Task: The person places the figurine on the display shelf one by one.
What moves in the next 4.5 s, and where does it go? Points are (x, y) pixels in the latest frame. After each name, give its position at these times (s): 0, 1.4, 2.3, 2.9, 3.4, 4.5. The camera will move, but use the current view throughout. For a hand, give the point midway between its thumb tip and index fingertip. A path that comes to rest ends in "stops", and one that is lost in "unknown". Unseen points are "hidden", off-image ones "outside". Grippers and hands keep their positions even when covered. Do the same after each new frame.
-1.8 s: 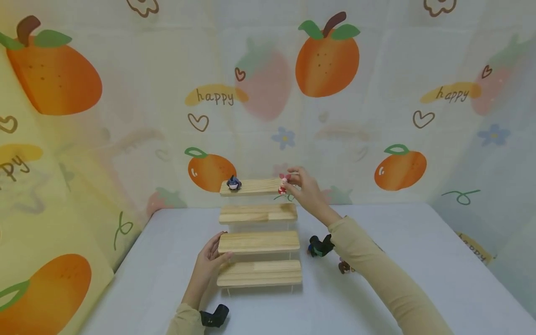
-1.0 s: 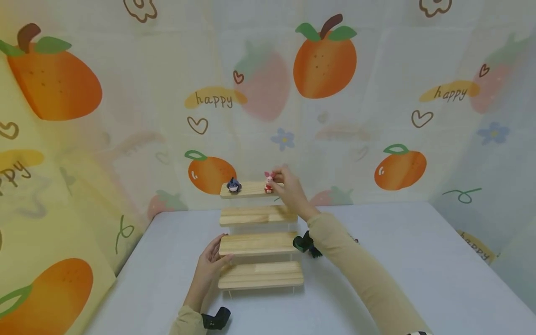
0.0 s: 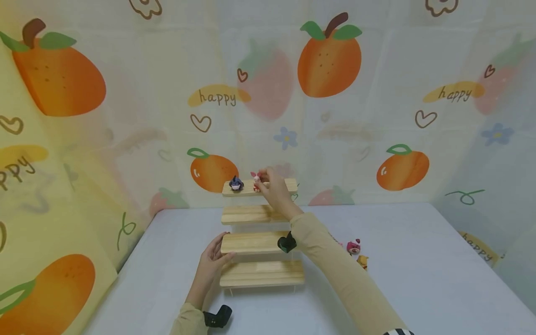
right hand: (251, 178) (251, 179) (255, 183) (264, 187) (269, 190) (290, 200)

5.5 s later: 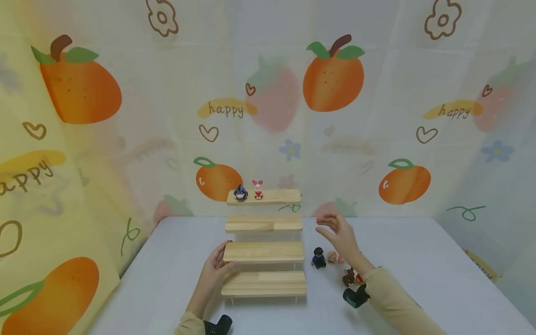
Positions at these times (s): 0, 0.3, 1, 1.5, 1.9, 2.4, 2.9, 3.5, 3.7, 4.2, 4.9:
right hand: (314, 222) (321, 223) (327, 234) (328, 243) (333, 249) (339, 255) (338, 261) (339, 268) (339, 270) (340, 273) (340, 274)

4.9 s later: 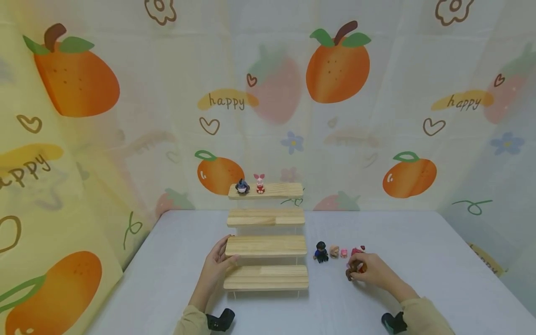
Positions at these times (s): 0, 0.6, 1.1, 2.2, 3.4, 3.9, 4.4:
brown reindeer figurine: (353, 268) (353, 262) (349, 256) (349, 244) (338, 227) (332, 220) (320, 213)
right hand: (343, 269) (344, 260) (338, 252) (338, 241) (327, 226) (321, 218) (310, 212)

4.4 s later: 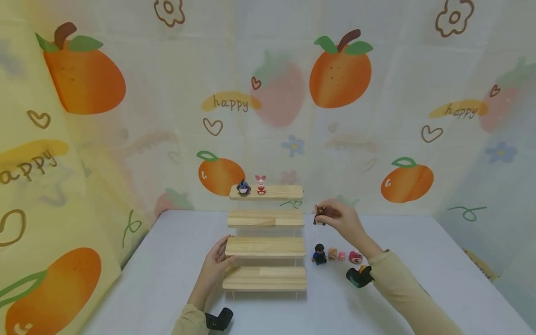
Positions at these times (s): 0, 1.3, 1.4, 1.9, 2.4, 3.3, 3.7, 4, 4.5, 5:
brown reindeer figurine: (321, 214) (294, 187) (291, 187) (284, 187) (282, 187) (277, 185) stops
right hand: (311, 213) (283, 187) (281, 186) (273, 183) (272, 185) (268, 182) (269, 181) (270, 180) (273, 182) (277, 186)

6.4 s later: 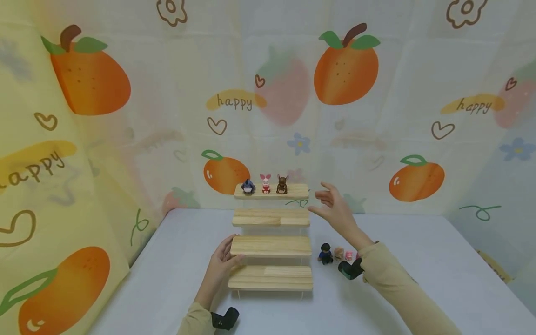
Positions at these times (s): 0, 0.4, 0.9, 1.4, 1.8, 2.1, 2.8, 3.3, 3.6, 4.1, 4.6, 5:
right hand: (308, 195) (328, 200) (349, 213) (357, 229) (359, 242) (361, 248) (363, 256) (361, 261) (361, 263) (361, 268) stops

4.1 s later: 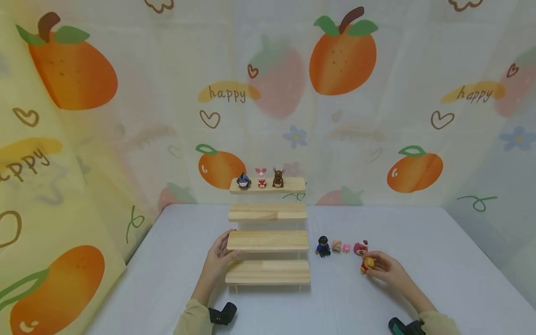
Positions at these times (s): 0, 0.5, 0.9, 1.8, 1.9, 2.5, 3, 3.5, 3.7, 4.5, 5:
Winnie the Pooh figurine: (368, 265) (367, 265) (367, 266) (363, 258) (362, 257) (359, 251) (357, 246) (355, 240) (353, 237) (350, 225) (345, 211)
right hand: (359, 261) (359, 261) (358, 261) (356, 253) (356, 253) (353, 247) (349, 242) (348, 235) (346, 232) (344, 219) (341, 207)

